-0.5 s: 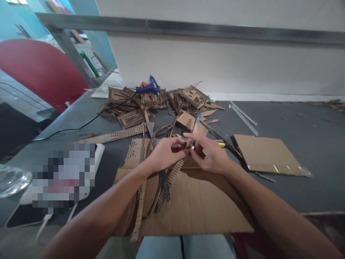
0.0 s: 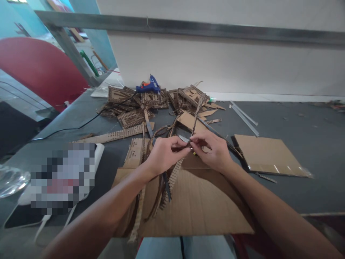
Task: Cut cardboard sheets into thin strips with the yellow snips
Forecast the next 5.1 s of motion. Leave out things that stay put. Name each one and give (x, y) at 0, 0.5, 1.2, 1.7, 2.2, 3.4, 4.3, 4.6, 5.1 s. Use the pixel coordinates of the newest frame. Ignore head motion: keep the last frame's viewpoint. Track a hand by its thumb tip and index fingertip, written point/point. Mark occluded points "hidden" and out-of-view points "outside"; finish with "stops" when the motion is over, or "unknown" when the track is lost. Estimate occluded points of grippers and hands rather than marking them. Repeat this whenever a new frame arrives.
long corrugated cardboard strip with blue tape: (186, 150) (185, 146) (187, 146) (187, 146) (191, 145) (180, 179) (171, 187) (171, 187) (167, 189)
left hand: (189, 150)/(188, 148) (189, 146)/(188, 145) (191, 148)/(188, 146) (190, 149)/(188, 146) (196, 147)/(188, 142) (188, 153)/(191, 150) (184, 152)/(191, 143) (183, 152)/(191, 145) (187, 153)/(187, 153)
right hand: (194, 144)/(191, 141) (193, 142)/(188, 140) (192, 141)/(193, 139) (195, 141)/(194, 140) (203, 131)/(205, 123) (196, 141)/(198, 139) (203, 140)/(203, 139) (202, 141)/(203, 141) (199, 141)/(200, 145)

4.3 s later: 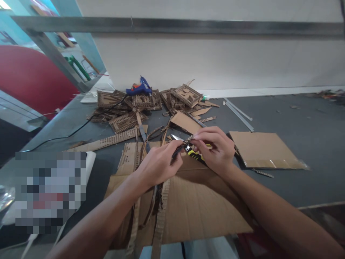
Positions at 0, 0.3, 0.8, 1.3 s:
left hand: (178, 154)/(184, 145) (177, 155)/(184, 146) (181, 155)/(181, 155) (182, 155)/(181, 154)
right hand: (195, 141)/(195, 140) (195, 142)/(195, 142) (191, 143)/(193, 146) (188, 145)/(192, 148)

